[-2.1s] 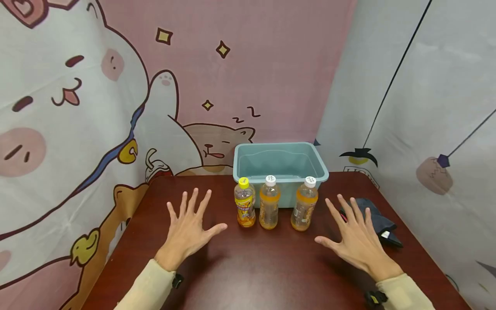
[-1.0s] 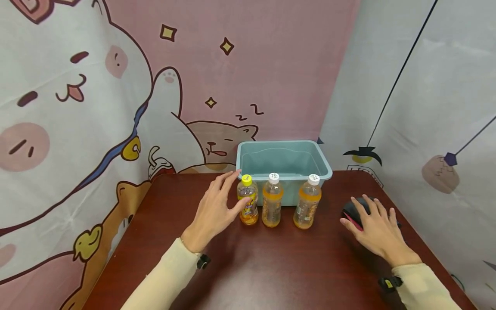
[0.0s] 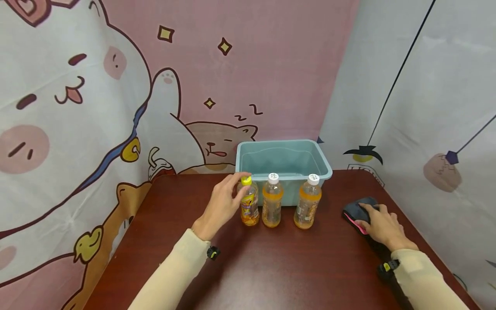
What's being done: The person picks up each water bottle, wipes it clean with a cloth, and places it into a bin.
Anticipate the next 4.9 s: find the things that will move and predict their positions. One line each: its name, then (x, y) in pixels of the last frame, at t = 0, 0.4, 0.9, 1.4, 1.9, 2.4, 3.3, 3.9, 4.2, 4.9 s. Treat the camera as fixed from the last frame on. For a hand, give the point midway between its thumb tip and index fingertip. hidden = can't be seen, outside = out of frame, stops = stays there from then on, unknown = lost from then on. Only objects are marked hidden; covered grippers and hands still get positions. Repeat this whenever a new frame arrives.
yellow-capped drink bottle: (249, 201) (248, 204) (246, 209) (247, 215) (250, 219) (255, 224) (257, 230) stops
dark gray and pink cloth: (363, 214) (360, 216) (358, 221) (342, 245) (310, 242) (289, 230) (280, 235) (278, 235) (280, 244) (283, 258)
left hand: (255, 182) (256, 184) (254, 189) (255, 194) (259, 198) (265, 205) (270, 210) stops
right hand: (365, 213) (365, 213) (358, 220) (341, 235) (310, 234) (291, 223) (280, 217) (275, 222) (277, 230) (277, 242)

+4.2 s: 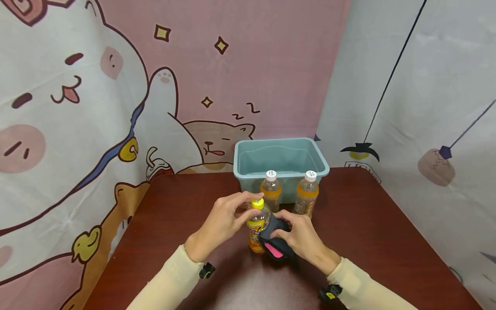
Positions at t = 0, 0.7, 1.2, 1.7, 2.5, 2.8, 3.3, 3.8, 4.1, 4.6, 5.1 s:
dark gray and pink cloth: (277, 236) (281, 250) (279, 245) (279, 231) (274, 223) (272, 225) (276, 228) (280, 248) (281, 249) (278, 245) (280, 237)
right hand: (275, 227) (275, 239) (275, 232) (278, 219) (270, 211) (268, 215) (274, 219) (273, 239) (273, 240) (272, 236) (273, 227)

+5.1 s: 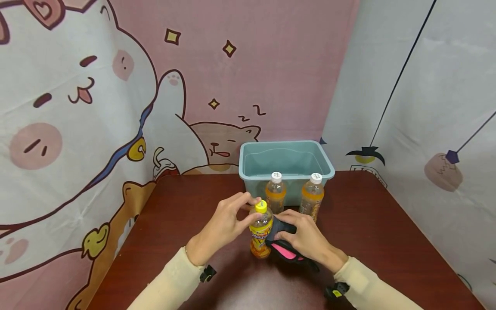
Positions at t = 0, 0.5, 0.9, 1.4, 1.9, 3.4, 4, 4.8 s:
dark gray and pink cloth: (284, 239) (287, 227) (282, 222) (281, 222) (282, 224) (286, 240) (285, 254) (285, 254)
right hand: (277, 228) (280, 217) (277, 212) (275, 213) (276, 215) (280, 229) (279, 246) (278, 245)

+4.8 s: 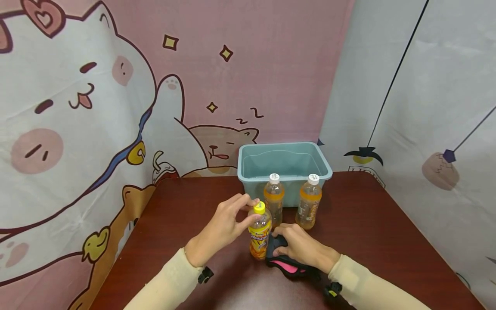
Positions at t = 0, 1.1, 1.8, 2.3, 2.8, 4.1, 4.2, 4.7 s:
dark gray and pink cloth: (284, 255) (285, 234) (282, 227) (285, 226) (290, 225) (281, 225) (281, 226) (283, 231)
right hand: (277, 246) (278, 225) (274, 217) (278, 216) (285, 214) (274, 214) (274, 215) (279, 224)

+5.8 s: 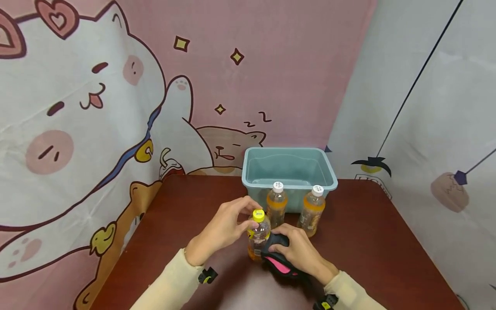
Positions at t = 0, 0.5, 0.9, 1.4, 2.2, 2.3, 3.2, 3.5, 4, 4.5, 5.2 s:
dark gray and pink cloth: (278, 253) (279, 239) (275, 233) (275, 234) (281, 245) (281, 249) (279, 258) (278, 251) (280, 237) (278, 232) (279, 233)
right hand: (274, 242) (275, 229) (271, 223) (271, 224) (275, 235) (275, 239) (274, 247) (273, 240) (274, 227) stops

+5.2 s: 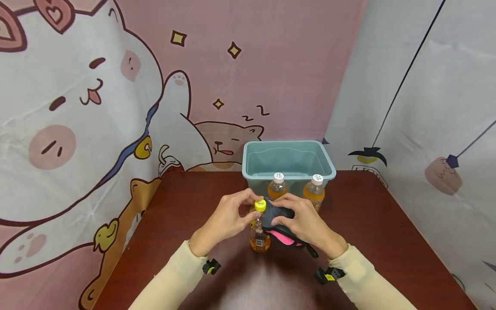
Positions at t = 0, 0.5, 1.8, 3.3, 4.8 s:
dark gray and pink cloth: (281, 222) (283, 227) (283, 248) (281, 222) (289, 224)
right hand: (276, 215) (278, 218) (276, 239) (275, 212) (283, 213)

